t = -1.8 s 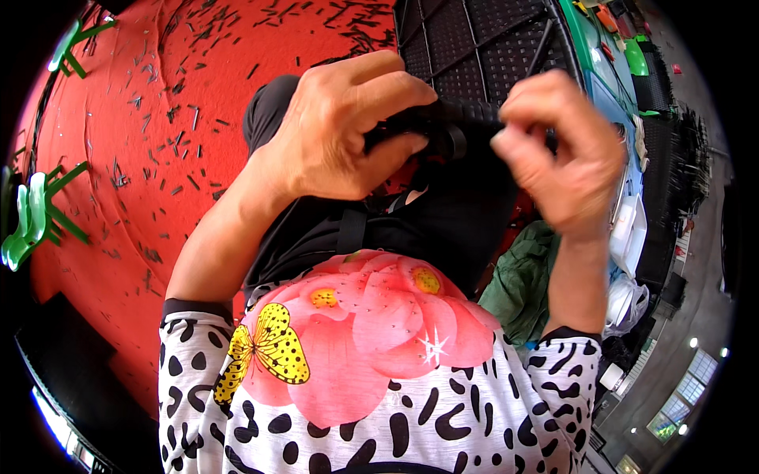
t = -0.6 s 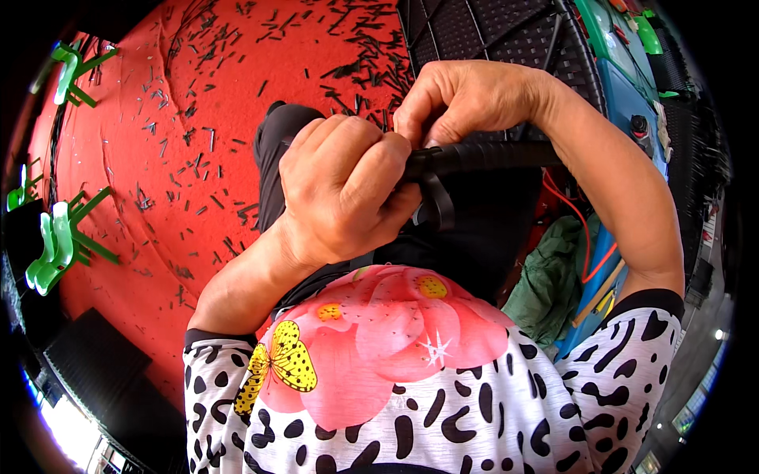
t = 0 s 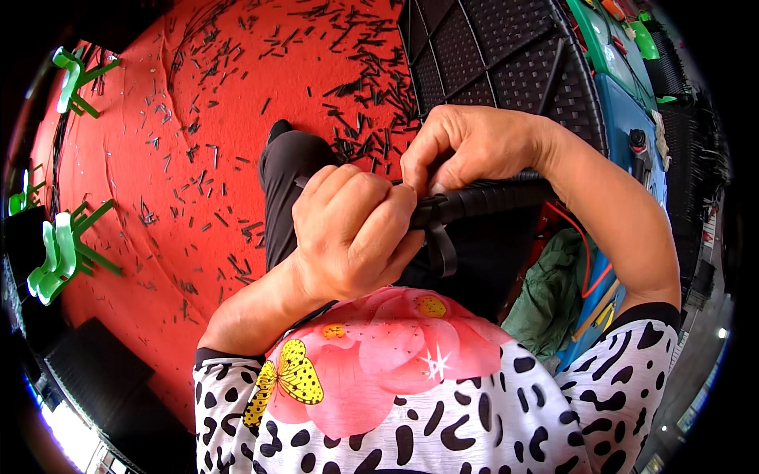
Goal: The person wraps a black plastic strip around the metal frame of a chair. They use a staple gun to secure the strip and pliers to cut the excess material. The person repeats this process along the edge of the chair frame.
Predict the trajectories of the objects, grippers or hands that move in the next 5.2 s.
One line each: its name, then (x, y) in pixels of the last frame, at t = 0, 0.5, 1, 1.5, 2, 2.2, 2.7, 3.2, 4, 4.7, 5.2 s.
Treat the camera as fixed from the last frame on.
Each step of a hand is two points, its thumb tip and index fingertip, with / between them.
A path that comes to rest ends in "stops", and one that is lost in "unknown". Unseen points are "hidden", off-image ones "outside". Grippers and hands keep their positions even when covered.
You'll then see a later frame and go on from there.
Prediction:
black woven chair frame: (504, 89) (488, 102) (490, 110) (482, 83) (487, 80) (498, 166) (523, 184) (533, 185) (517, 214) (508, 91) (498, 109)
black plastic strip: (442, 243) (450, 241) (447, 236) (444, 236) (431, 201) (424, 165) (434, 167) (434, 163) (436, 200) (499, 185) (548, 185)
left hand: (389, 216)/(411, 190) (409, 227)/(407, 194) (402, 216)/(408, 187) (407, 218)/(410, 188) (402, 215)/(405, 188) (402, 210)/(411, 183) (395, 217)/(412, 193) (416, 210)/(412, 196) (379, 250)/(382, 225) (419, 304)/(434, 293) (429, 225)/(387, 199)
right hand: (443, 204)/(422, 208) (476, 302)/(431, 200) (432, 252)/(446, 196) (447, 186)/(412, 185) (422, 178)/(429, 177) (426, 133)/(436, 133) (421, 121)/(432, 122) (416, 119)/(425, 115) (426, 120)/(431, 96) (465, 198)/(468, 189) (540, 197)/(510, 240)

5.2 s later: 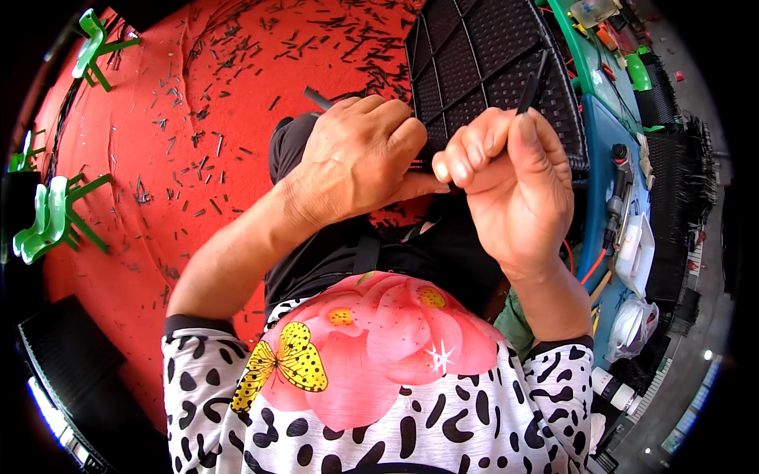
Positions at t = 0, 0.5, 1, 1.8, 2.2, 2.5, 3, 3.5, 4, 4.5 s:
black woven chair frame: (492, 89) (461, 83) (452, 93) (490, 75) (476, 118) (484, 136) (487, 140) (490, 149) (489, 71) (477, 80)
black plastic strip: (527, 97) (500, 27) (444, 90) (415, 125) (411, 88) (415, 103) (417, 102) (414, 110) (416, 117) (419, 132)
left hand: (433, 180)/(401, 147) (428, 176)/(389, 152) (428, 173)/(399, 147) (414, 175)/(431, 138) (410, 164)/(430, 133) (404, 164)/(428, 133) (401, 165)/(429, 135) (407, 175)/(432, 134) (406, 184)/(434, 141) (409, 184)/(431, 139)
right hand: (523, 115)/(506, 151) (542, 52)/(520, 123) outside/(511, 50) (377, 94)/(403, 102) (404, 48)/(393, 20) (425, 79)/(426, 79) (420, 98)/(412, 108) (407, 120)/(396, 118) (407, 134)/(395, 129) (418, 160)/(398, 158)

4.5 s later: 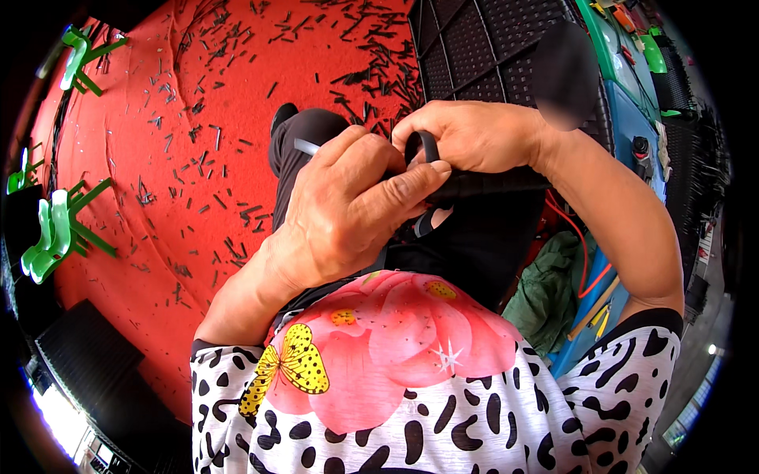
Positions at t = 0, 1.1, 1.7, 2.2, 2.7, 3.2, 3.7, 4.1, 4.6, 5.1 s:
black woven chair frame: (498, 83) (508, 85) (515, 111) (458, 150) (487, 162) (554, 148) (597, 122) (586, 124) (580, 143) (589, 147)
black plastic strip: (427, 143) hidden hidden (444, 182) (443, 138) (437, 104) (351, 118) (494, 79) (516, 122) (535, 115)
left hand: (415, 211)/(441, 163) (414, 195)/(433, 164) (415, 199)/(434, 160) (430, 202)/(423, 166) (419, 198)/(412, 173) (441, 188)/(429, 172) (385, 162)/(396, 159) (506, 139)/(504, 149) (529, 163)/(528, 165) (536, 156)/(525, 161)
right hand: (426, 177)/(403, 172) (427, 213)/(440, 208) (512, 271)/(517, 275) (488, 68)/(469, 89) (437, 52)/(446, 75) (558, 145)/(575, 136) (542, 136)/(558, 140) (607, 102)/(612, 109) (613, 121)/(611, 128) (620, 122)/(620, 123)

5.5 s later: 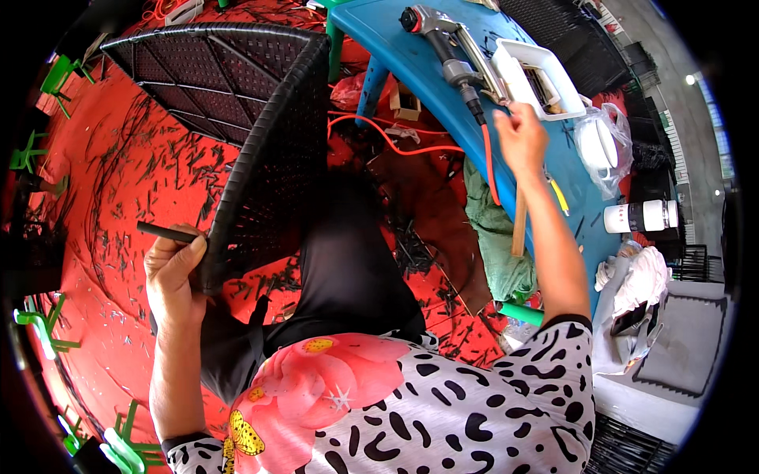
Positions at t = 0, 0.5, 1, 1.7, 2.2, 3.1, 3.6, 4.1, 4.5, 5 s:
black woven chair frame: (255, 113) (255, 97) (209, 145) (181, 164) (176, 173) (183, 165) (236, 89) (254, 102) (236, 136) (172, 212)
black plastic strip: (168, 233) (168, 241) (181, 220) (187, 210) (180, 217) (183, 213) (182, 230) (167, 246) (140, 259) (142, 270)
gray pneumatic staple gun: (453, 53) (437, 34) (447, 25) (338, 219) (326, 220) (372, 147) (448, 61) (441, 55) stops
yellow-handled cutting pliers: (556, 192) (556, 192) (556, 192) (556, 192) (556, 192) (556, 192) (556, 192) (556, 192) (556, 192) (538, 186)
left hand: (197, 240)/(198, 237) (200, 248)/(200, 250) (216, 234)/(217, 234) (223, 219)/(228, 229) (219, 219)/(221, 238) (216, 217)/(224, 226) (221, 243)/(228, 228) (197, 262)/(197, 248) (182, 263)/(182, 263) (183, 312)/(169, 299)
right hand: (487, 112)/(503, 106) (430, 44)/(457, 42) (435, 37)/(450, 44) (397, 344)/(399, 306) (385, 342)/(392, 298) (423, 246)/(428, 220) (443, 77)/(459, 52) (468, 63)/(479, 52) (543, 189)/(561, 182) (544, 182)/(562, 173)

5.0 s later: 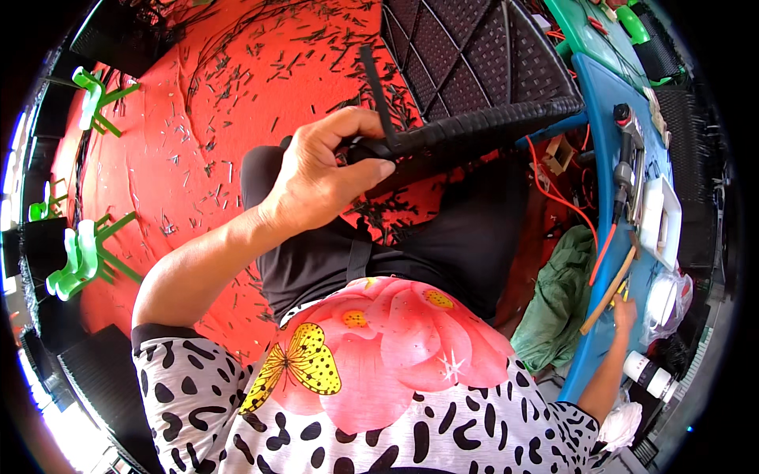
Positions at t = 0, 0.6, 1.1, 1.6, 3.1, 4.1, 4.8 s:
black woven chair frame: (480, 89) (484, 93) (474, 82) (458, 84) (498, 95) (501, 92) (497, 89)
black plastic strip: (378, 95) (406, 125) (428, 152) (434, 183) hidden hidden hidden
yellow-handled cutting pliers: (621, 294) (583, 185) (454, 135) (436, 132) (629, 296) (625, 302) (625, 302)
left hand: (384, 166)/(378, 143) (377, 169)/(394, 133) (375, 170)/(395, 135) (378, 172)/(400, 141) (334, 126)/(352, 111) (340, 126)/(353, 117) (346, 145)/(350, 138)
right hand: (616, 296)/(630, 300) (585, 228)/(607, 173) (536, 171)/(507, 109) (533, 154)/(480, 100) (623, 303)/(629, 316) (628, 282)/(632, 281) (638, 207)/(637, 210)

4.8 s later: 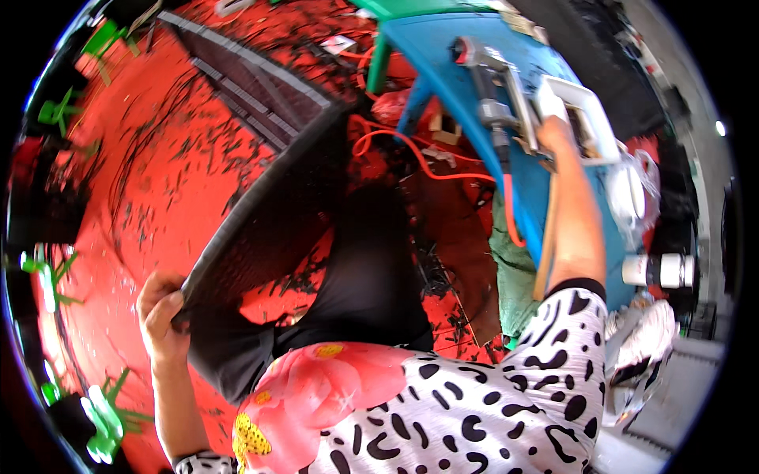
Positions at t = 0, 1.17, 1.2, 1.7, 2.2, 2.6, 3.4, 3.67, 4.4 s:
black woven chair frame: (279, 148) (227, 196) (226, 196) (224, 203) (225, 202) (222, 199) (218, 203) (220, 200) (234, 193)
curved metal weaving tool: hidden (570, 103) (564, 102) (264, 317) (261, 319) (264, 312) (238, 328) (238, 331) (347, 284)
left hand: (174, 295)/(183, 280) (194, 279)/(202, 264) (194, 278)/(202, 264) (192, 273)/(202, 257) (194, 271)/(205, 250) (194, 272)/(211, 244) (181, 281)/(201, 243) (185, 279)/(202, 242) (191, 271)/(207, 244)
right hand: (545, 130)/(547, 133) (573, 124)/(571, 114) (565, 123)/(561, 111) (272, 340)/(258, 324) (264, 337)/(257, 331) (262, 330)/(260, 324) (250, 332)/(238, 342) (243, 336)/(236, 343) (348, 293)/(333, 285)

